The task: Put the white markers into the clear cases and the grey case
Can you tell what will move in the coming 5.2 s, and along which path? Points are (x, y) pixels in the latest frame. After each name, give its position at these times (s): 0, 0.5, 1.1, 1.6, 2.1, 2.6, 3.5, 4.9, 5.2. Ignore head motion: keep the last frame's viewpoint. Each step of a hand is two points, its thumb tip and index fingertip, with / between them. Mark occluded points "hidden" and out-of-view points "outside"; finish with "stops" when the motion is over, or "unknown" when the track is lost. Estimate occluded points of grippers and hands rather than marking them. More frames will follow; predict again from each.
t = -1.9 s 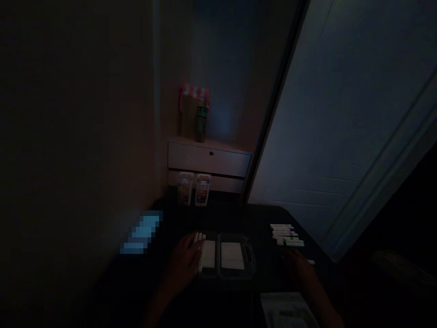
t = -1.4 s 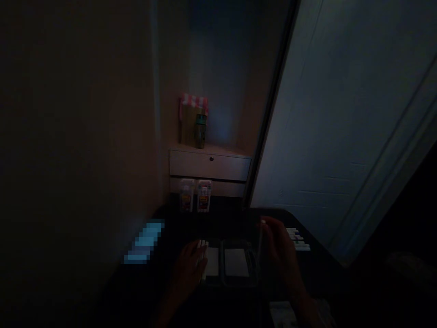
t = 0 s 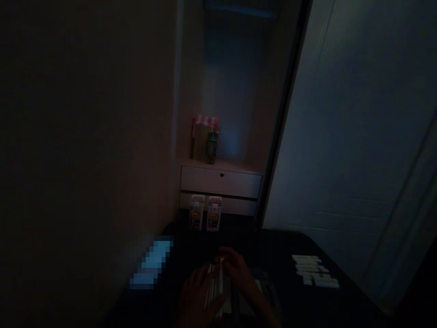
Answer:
white marker: (221, 278) (217, 284) (216, 285) (222, 292) stops
white marker: (322, 283) (322, 283) (322, 283) (326, 284) (322, 289) (314, 289) (233, 280) (227, 295) (227, 294)
left hand: (220, 293)/(219, 271) (217, 298)/(217, 272) (220, 296)/(219, 271) (220, 293)/(222, 275) (220, 293)/(222, 275) (218, 292)/(221, 275) (218, 291)/(220, 274) (226, 309)/(218, 273) (224, 302)/(218, 274)
right hand: (221, 258)/(218, 250) (226, 269)/(217, 262) (226, 288)/(215, 267) (307, 283)/(295, 268) (313, 300)/(295, 281) (306, 289)/(295, 283) (236, 252)/(230, 244) (229, 274)/(226, 263) (227, 279)/(226, 265)

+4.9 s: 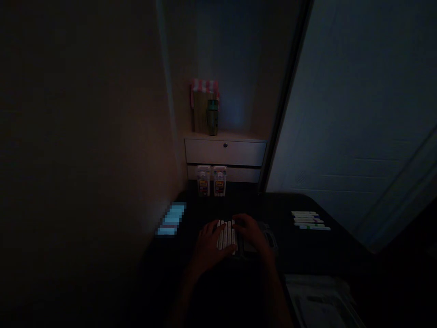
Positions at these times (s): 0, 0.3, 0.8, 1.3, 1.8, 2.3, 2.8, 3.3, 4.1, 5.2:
white marker: (315, 228) (315, 228) (315, 228) (315, 228) (315, 228) (315, 228) (315, 228) (315, 228) (313, 228) (286, 236)
right hand: (235, 225)/(232, 217) (233, 229)/(232, 219) (233, 234)/(232, 223) (237, 235)/(235, 222) (237, 238)/(233, 223) (236, 238)/(233, 224) (236, 238)/(233, 225) (265, 213)/(264, 211) (282, 223)/(292, 222) (284, 230)/(281, 227)

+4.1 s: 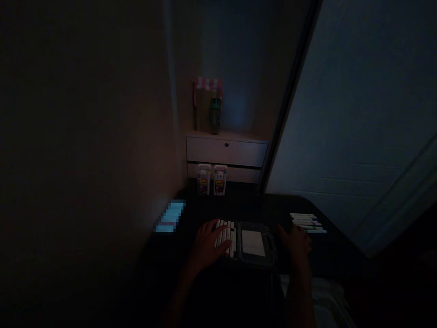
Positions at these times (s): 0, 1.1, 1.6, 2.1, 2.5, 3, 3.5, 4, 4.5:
white marker: (311, 231) (283, 237) (277, 237) (281, 231) (278, 218) (243, 223) (241, 224) (237, 232) (235, 238)
left hand: (228, 241)/(226, 227) (227, 241)/(226, 226) (227, 241)/(226, 226) (226, 241)/(226, 226) (228, 241)/(226, 226) (227, 240)/(227, 226) (228, 240)/(226, 226) (227, 241)/(226, 226) (230, 250)/(227, 226)
right hand: (280, 225)/(290, 223) (282, 232)/(280, 229) (275, 231)/(273, 232) (276, 227)/(276, 229) (274, 208)/(276, 202) (245, 214)/(245, 202) (242, 215)/(244, 202) (235, 220)/(235, 212) (233, 225)/(232, 217)

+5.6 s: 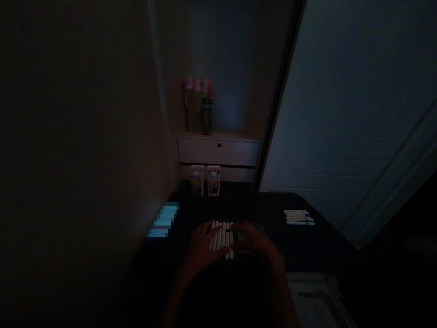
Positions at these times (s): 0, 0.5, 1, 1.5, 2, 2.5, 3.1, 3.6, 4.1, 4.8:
white marker: (300, 223) (300, 223) (300, 223) (300, 223) (300, 224) (291, 234) (282, 237) (280, 232) (250, 232) (238, 239)
left hand: (225, 248)/(221, 226) (224, 243)/(222, 227) (225, 243)/(225, 230) (221, 242)/(221, 231) stops
right hand: (234, 248)/(231, 227) (234, 247)/(229, 227) (269, 213)/(268, 209) (275, 225)/(287, 217) (274, 225)/(285, 219) (276, 231)/(276, 229) (285, 245)/(279, 230) (292, 247)/(288, 243) (264, 240)/(260, 238) (240, 243)/(238, 241)

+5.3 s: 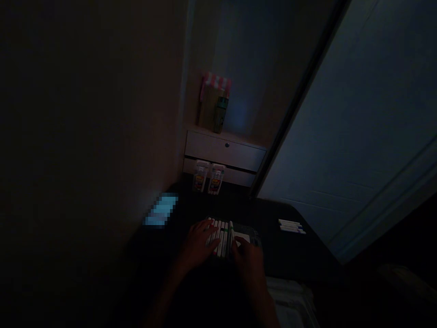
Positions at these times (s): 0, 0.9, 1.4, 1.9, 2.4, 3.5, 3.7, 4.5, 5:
white marker: (293, 230) (293, 230) (293, 230) (293, 230) (294, 230) (287, 241) (279, 242) (279, 244) (283, 241)
right hand: (233, 241)/(231, 238) (230, 246)/(227, 239) (232, 247)/(228, 240) (232, 244)/(230, 233) (278, 231)/(287, 224) (277, 243)/(275, 241) (277, 249)/(274, 242) (277, 244)/(279, 231) (285, 241)/(281, 230)

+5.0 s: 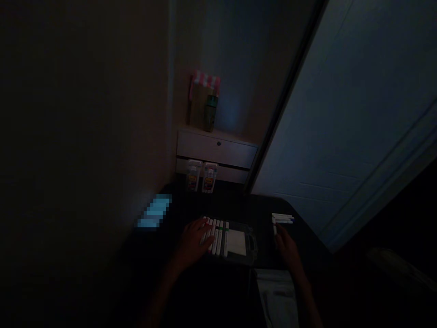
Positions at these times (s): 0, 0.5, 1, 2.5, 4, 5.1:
white marker: (276, 234) (274, 226) (274, 224) (270, 229) (269, 229) (274, 229)
right hand: (277, 234)/(274, 224) (277, 231)/(279, 222) (277, 232)/(278, 223) (273, 236)/(270, 231) (272, 236)/(269, 232) (275, 232)/(273, 228)

